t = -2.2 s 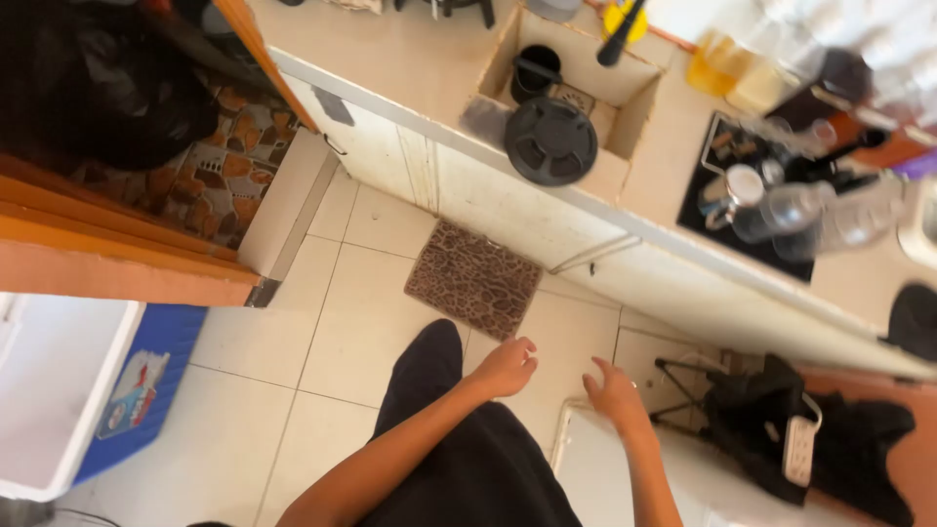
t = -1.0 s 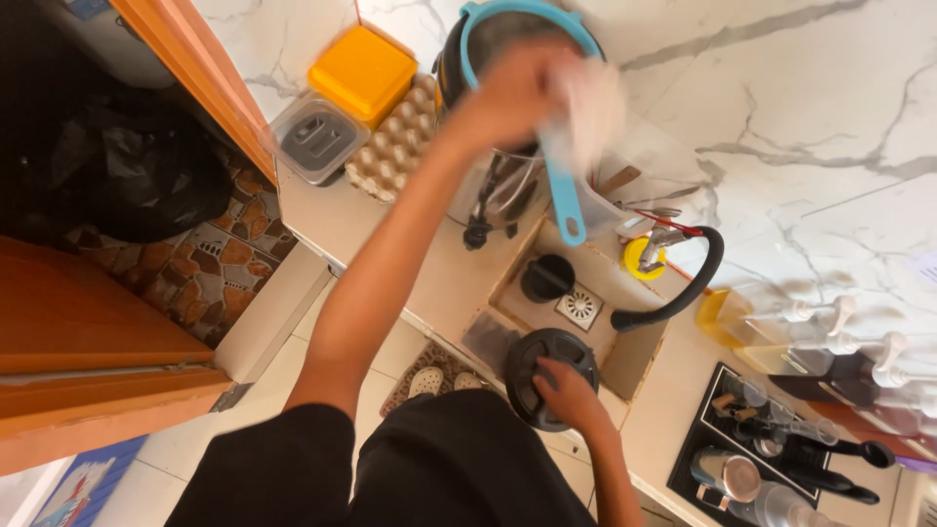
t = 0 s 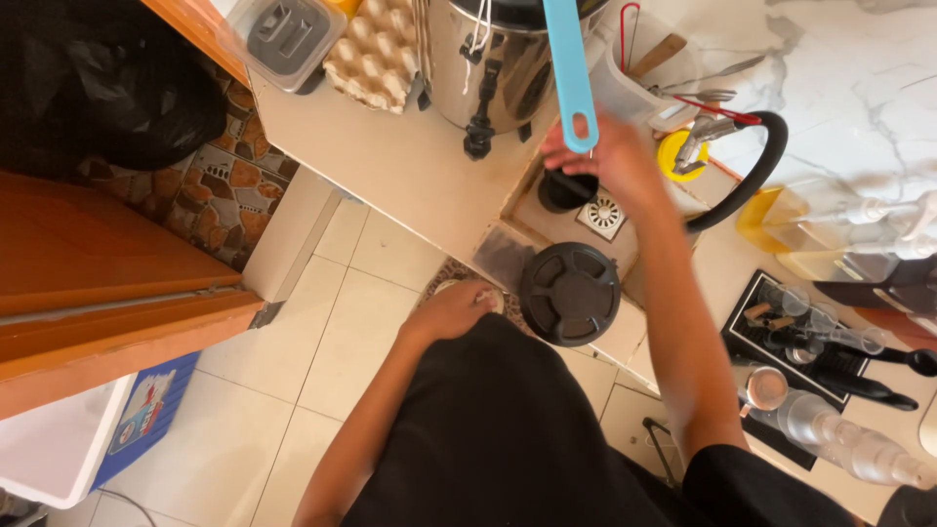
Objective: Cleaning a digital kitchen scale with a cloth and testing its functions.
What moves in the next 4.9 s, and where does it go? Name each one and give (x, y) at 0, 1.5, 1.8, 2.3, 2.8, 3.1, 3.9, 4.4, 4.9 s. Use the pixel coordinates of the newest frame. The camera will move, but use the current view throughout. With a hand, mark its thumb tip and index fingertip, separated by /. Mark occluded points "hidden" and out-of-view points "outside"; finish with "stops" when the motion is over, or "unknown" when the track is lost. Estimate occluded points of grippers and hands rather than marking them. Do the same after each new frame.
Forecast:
blue plastic strainer: (568, 66) (568, 66) (568, 66) (678, 81) (724, 159) (601, 183) (620, 176) (618, 180) (593, 166)
white mesh filter bag: hidden hidden hidden hidden (636, 115) (547, 173) (570, 175) (608, 206) (608, 198)
black cup: (568, 184) (658, 219) stops
left hand: (494, 304)/(490, 296) (504, 314)/(501, 310) (519, 307)/(518, 303) (530, 323)/(526, 318) (513, 333)/(509, 331) (542, 363)/(536, 361) (537, 202)/(507, 173) (608, 215)/(602, 211) (626, 235)/(617, 239)
right hand: (589, 115)/(554, 137) (605, 128)/(592, 122) (603, 40)/(517, 50) (707, 5)/(666, 43) (722, 289)/(680, 301) (609, 266)/(593, 291) (637, 246)/(638, 275) (639, 250)/(628, 273) (617, 241)/(603, 269)

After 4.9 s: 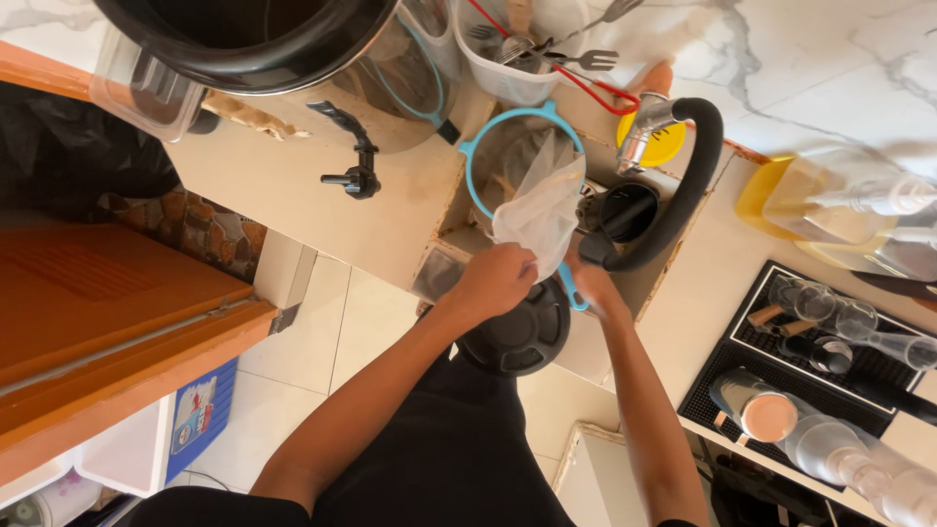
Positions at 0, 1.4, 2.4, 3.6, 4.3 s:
round black urn lid with steel underside: (514, 322) (515, 311) (619, 371) (681, 325) (538, 282)
white mesh filter bag: (539, 209) (483, 230) stops
grey-brown cloth: hidden hidden (550, 400) (492, 303) (392, 342)
left hand: (535, 270)/(530, 270) (467, 319)/(473, 312) (454, 298)/(471, 294) (495, 299)/(497, 297) (483, 389)/(483, 328)
right hand: (566, 249)/(559, 278) (550, 307)/(552, 294) (590, 398)/(600, 346) (641, 341)/(642, 313) (573, 265)/(568, 239)

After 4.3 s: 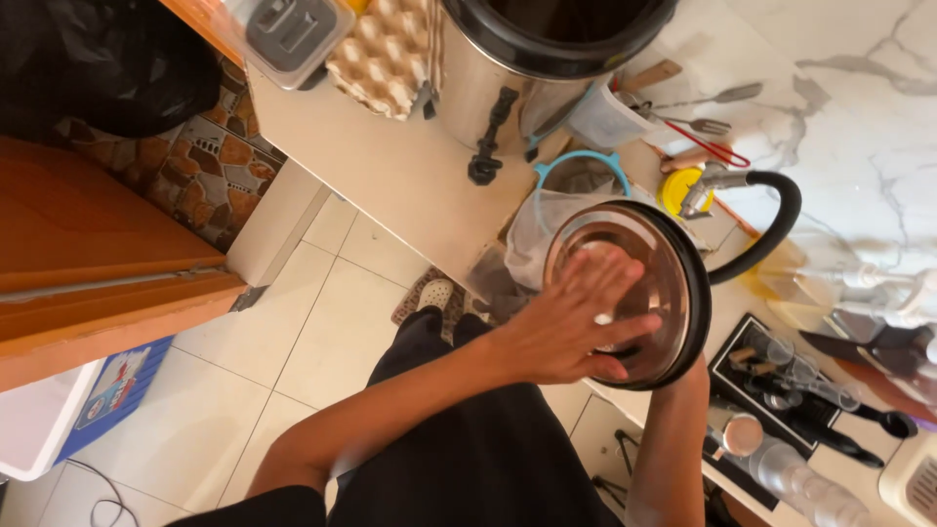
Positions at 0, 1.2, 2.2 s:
round black urn lid with steel underside: (627, 294) outside outside
left hand: (625, 366)/(652, 308) (489, 331)/(475, 318) outside
right hand: (668, 284)/(656, 263) (585, 22)/outside outside

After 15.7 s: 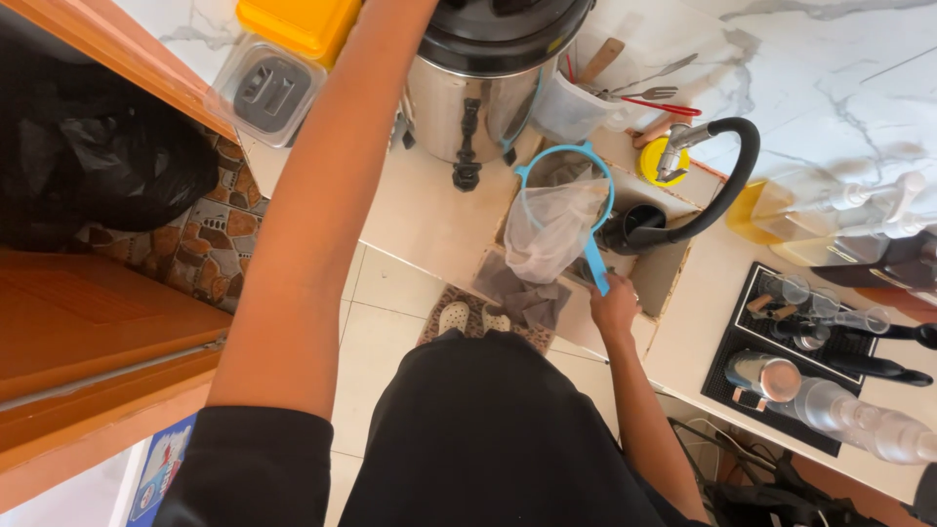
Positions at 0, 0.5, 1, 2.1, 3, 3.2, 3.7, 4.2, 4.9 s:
right hand: (595, 284)/(608, 269) (601, 275)/(613, 263) (633, 287)/(638, 281) (677, 213)/(703, 183) (503, 392)/(490, 369) (473, 390)/(456, 370) (377, 491)/(356, 472) (414, 476)/(396, 456) (494, 330)/(477, 324)

